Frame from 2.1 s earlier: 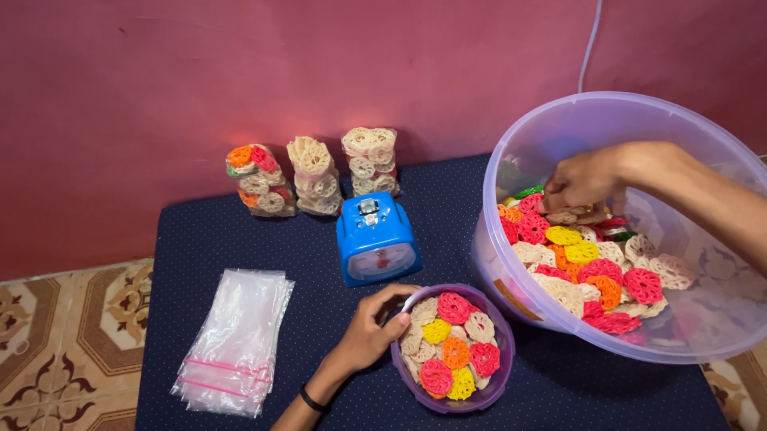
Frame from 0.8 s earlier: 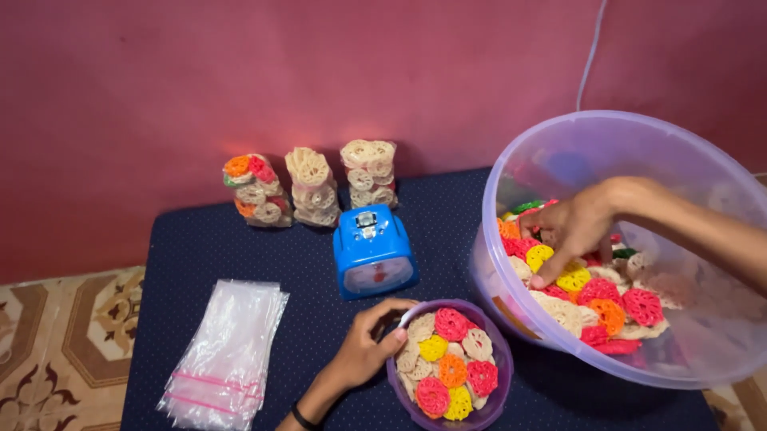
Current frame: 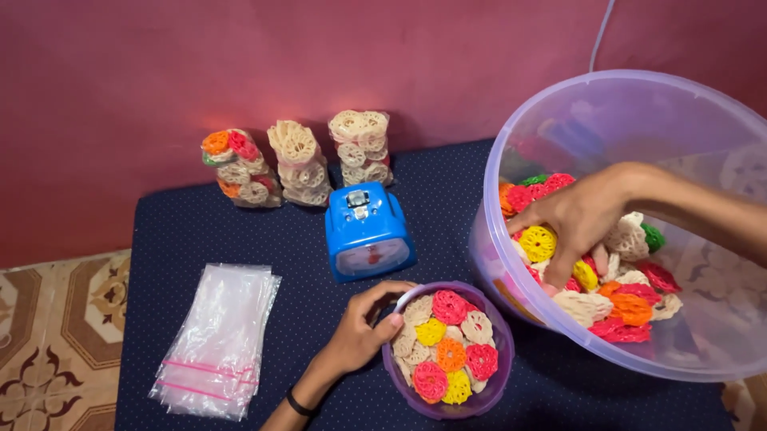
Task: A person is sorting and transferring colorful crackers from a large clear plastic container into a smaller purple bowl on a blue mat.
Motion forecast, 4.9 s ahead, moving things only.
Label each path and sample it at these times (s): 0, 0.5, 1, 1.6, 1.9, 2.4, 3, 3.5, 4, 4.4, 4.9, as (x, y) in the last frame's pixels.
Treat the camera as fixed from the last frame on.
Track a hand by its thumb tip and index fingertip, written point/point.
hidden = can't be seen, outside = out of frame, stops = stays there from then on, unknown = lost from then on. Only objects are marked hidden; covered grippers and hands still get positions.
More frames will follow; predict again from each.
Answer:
yellow round cracker: (584, 274) (598, 220) (627, 254) (674, 309) (705, 346) (690, 335) (714, 323) (689, 326) (692, 324) (701, 326) (675, 344)
handful of red, yellow and white crackers: (542, 244) (561, 180) (649, 240) (685, 312) (681, 301) (733, 270) (688, 277) (674, 277) (680, 272) stops
right hand: (551, 288)/(505, 225) (571, 221)/(558, 215) (609, 287)/(604, 259) (623, 353)/(643, 327) (617, 331)/(640, 308) (645, 302)/(677, 276) (619, 304)/(634, 269) (622, 320)/(709, 258) (626, 316)/(727, 258) (624, 313)/(712, 257) (630, 304)/(693, 277)

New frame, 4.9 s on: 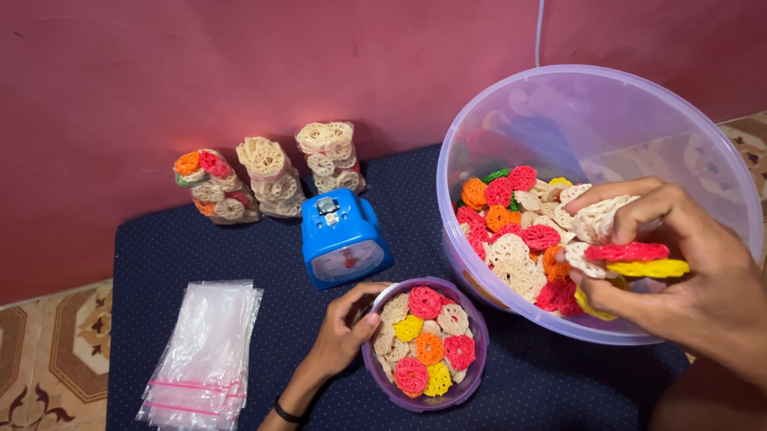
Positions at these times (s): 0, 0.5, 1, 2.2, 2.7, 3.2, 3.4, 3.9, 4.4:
yellow round cracker: (594, 304) (591, 308) (592, 307) (590, 286) (590, 288) (589, 290) (589, 293) (589, 296) (586, 302)
handful of red, yellow and white crackers: (618, 243) (614, 249) (613, 247) (615, 225) (605, 235) (600, 233) (597, 235) (593, 242) (596, 258)
right hand: (577, 279)/(623, 247) (574, 281)/(609, 264) (576, 281)/(606, 265) (575, 256)/(586, 221) (575, 270)/(568, 226) (573, 268)/(563, 214) (576, 270)/(563, 232) (575, 271)/(557, 257) (570, 284)/(552, 258)

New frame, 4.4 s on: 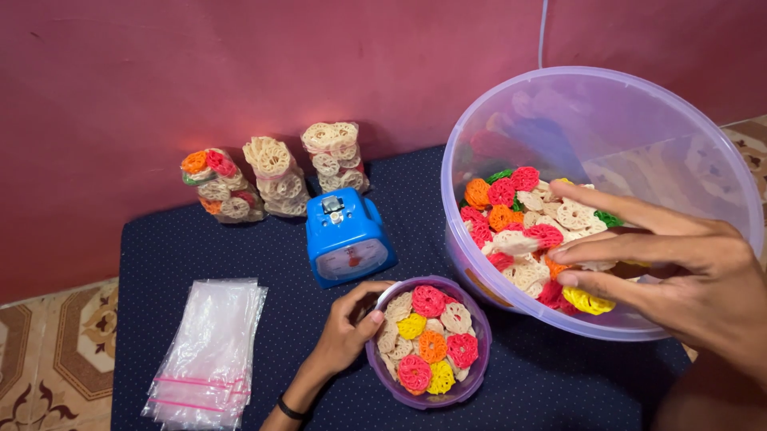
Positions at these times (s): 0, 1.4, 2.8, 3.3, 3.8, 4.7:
yellow round cracker: (588, 298) (614, 284) (678, 215) (638, 235) (414, 355) (400, 350)
handful of red, yellow and white crackers: (599, 255) (646, 238) hidden hidden hidden hidden
right hand: (573, 281)/(555, 255) (592, 243)/(591, 221) (641, 225)/(701, 161) (632, 263)/(634, 219) (462, 402)/(418, 361) (436, 394)/(413, 368)

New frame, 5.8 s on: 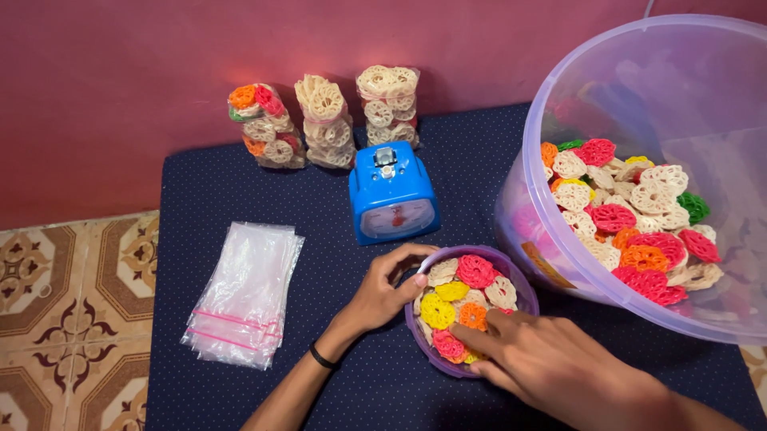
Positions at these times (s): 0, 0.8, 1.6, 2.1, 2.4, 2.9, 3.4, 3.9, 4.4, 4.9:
left hand: (426, 278)/(440, 256) (441, 293)/(447, 250) (425, 276)/(444, 254) (421, 276)/(439, 257) stops
right hand: (475, 372)/(454, 337) (485, 360)/(462, 306) outside/(718, 218) (583, 161)/(616, 183) (580, 159)/(609, 168) (586, 190)/(607, 173) (587, 189)/(608, 168) (602, 179)/(601, 175) (630, 225)/(619, 201) (633, 205)/(583, 174)

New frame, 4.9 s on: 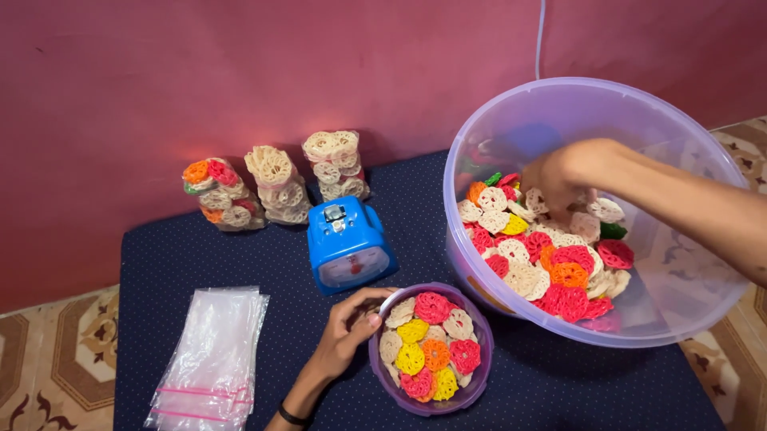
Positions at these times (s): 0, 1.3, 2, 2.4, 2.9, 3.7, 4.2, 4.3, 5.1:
handful of mostly cream crackers: (543, 201) (546, 190) (538, 197) (538, 191) (530, 187) (525, 192) (517, 194) (517, 194) (493, 213)
right hand: (567, 223)/(524, 200) (536, 191)/(528, 194) (535, 207)/(522, 198) (546, 195)/(525, 197) (521, 203)/(509, 165) (529, 198)/(506, 204) (523, 192)/(529, 200) (524, 192)/(535, 198) (482, 243)/(472, 217)

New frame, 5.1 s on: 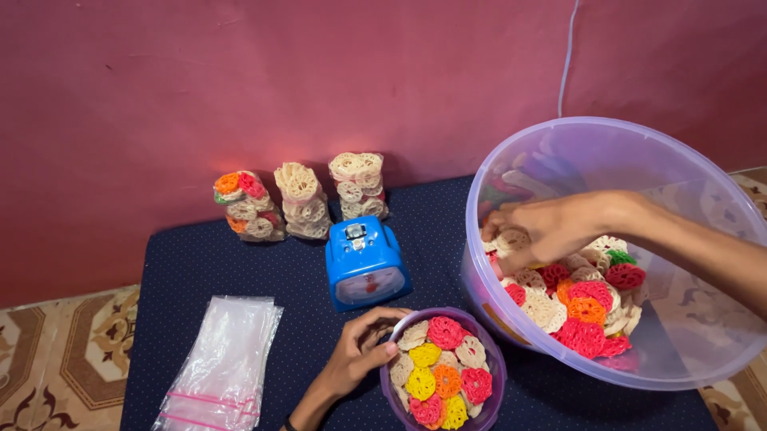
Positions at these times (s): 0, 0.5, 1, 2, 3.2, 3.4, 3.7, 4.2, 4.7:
handful of mostly cream crackers: (511, 243) (517, 253) (517, 258) (520, 263) (538, 222) (539, 220) (545, 218) stops
right hand: (498, 271)/(488, 245) (523, 299)/(498, 261) (522, 280)/(512, 269) (528, 310)/(474, 243) (556, 244)/(511, 216) (545, 243)/(533, 245) (545, 224)/(522, 227) (563, 236)/(511, 228) (551, 257)/(544, 227)

